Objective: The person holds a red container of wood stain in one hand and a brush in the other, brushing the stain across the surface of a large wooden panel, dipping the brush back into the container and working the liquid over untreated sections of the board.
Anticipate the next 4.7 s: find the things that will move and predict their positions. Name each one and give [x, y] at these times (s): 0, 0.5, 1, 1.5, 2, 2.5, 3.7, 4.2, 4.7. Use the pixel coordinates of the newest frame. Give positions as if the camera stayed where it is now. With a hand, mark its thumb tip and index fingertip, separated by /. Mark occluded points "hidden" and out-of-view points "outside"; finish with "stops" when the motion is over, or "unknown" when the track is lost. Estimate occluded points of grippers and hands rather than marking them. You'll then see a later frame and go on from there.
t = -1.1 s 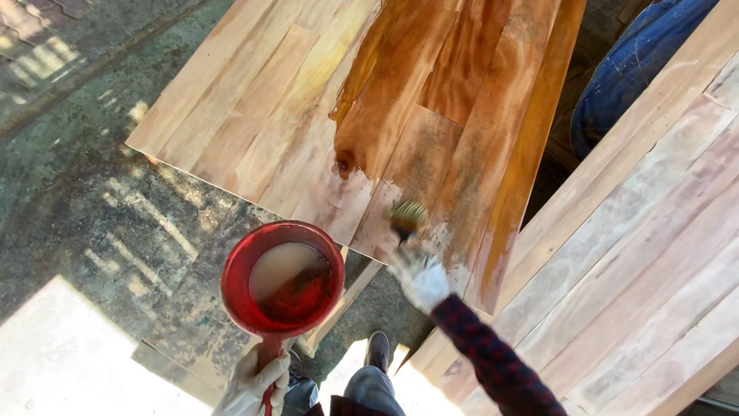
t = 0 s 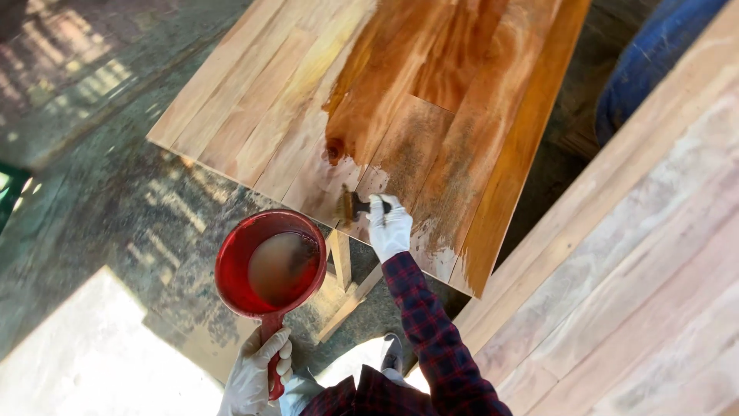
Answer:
red plastic container with handle: [271, 265] [248, 234] [245, 230] [265, 233] [287, 238] [298, 241] [235, 221] [221, 212] [225, 221]
dark-handled paintbrush: [358, 206] [466, 253] [363, 218] [444, 210] [455, 247] [461, 285] [330, 208] [437, 233] [348, 215]
left hand: [283, 331]/[287, 328] [228, 300]/[232, 301] [224, 293]/[230, 294] [245, 300]/[248, 303] [268, 301]/[271, 308] [278, 304]/[278, 311] [213, 284]/[216, 287] [195, 273]/[200, 278] [199, 286]/[195, 299]
right hand: [372, 204]/[376, 202] [390, 237]/[391, 234] [394, 224]/[396, 225] [425, 248]/[432, 233] [447, 291]/[450, 278] [460, 321]/[458, 311] [357, 214]/[359, 211] [423, 247]/[429, 234] [372, 242]/[376, 233]

